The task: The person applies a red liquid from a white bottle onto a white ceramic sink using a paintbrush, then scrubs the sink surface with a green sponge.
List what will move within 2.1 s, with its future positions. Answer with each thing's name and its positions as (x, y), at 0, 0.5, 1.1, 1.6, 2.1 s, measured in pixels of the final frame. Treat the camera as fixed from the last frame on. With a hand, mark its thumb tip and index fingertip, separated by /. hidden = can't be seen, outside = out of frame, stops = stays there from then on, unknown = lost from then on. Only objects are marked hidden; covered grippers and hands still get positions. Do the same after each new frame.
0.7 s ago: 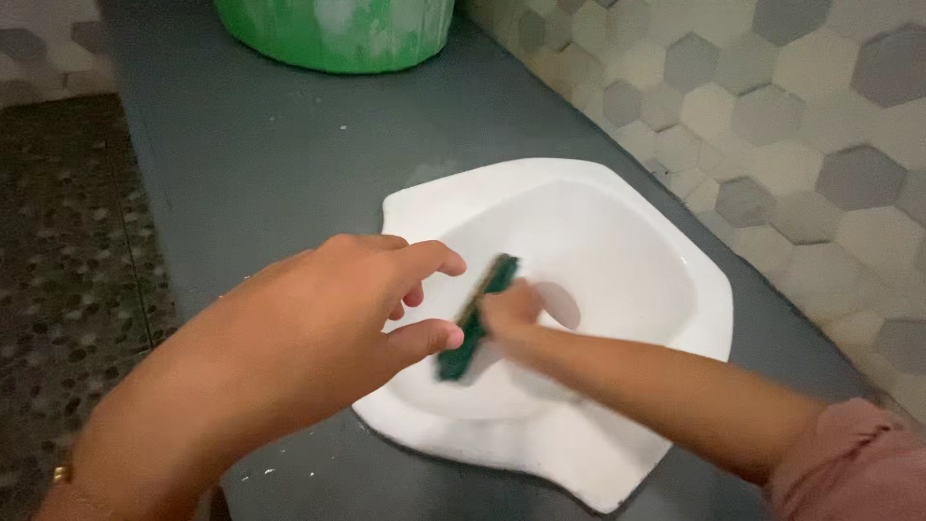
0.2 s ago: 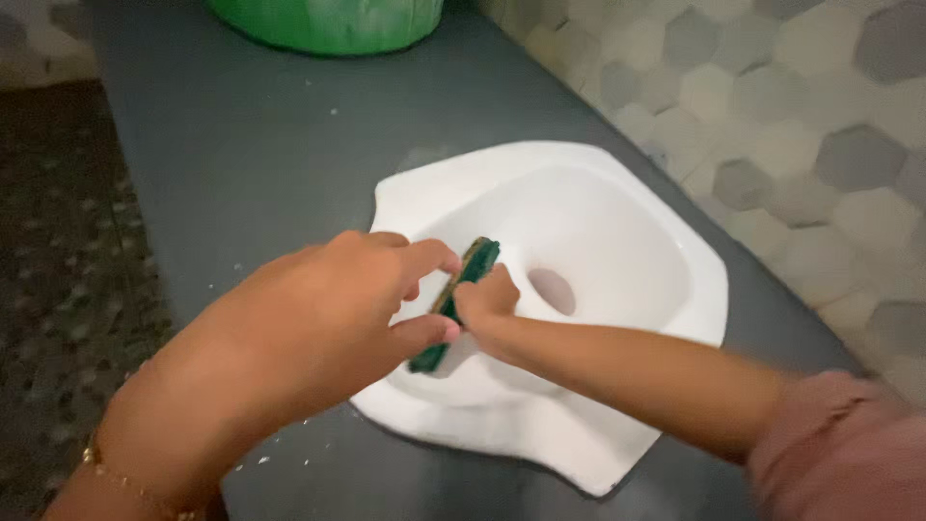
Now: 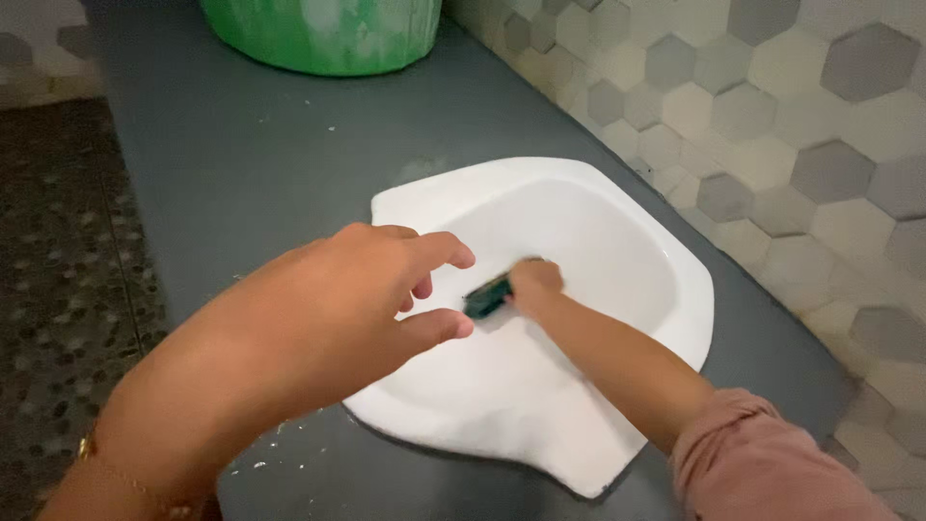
dark green scrub brush: (501, 289) (582, 315) (442, 315) (552, 355) (564, 417)
left hand: (465, 322)/(461, 268) (449, 339)/(448, 282) (450, 335)/(442, 295) (460, 324)/(453, 272) (461, 328)/(456, 278)
right hand: (477, 276)/(487, 280) (567, 290)/(571, 278) (460, 299)/(468, 296) (541, 330)/(542, 314) (550, 386)/(538, 372)

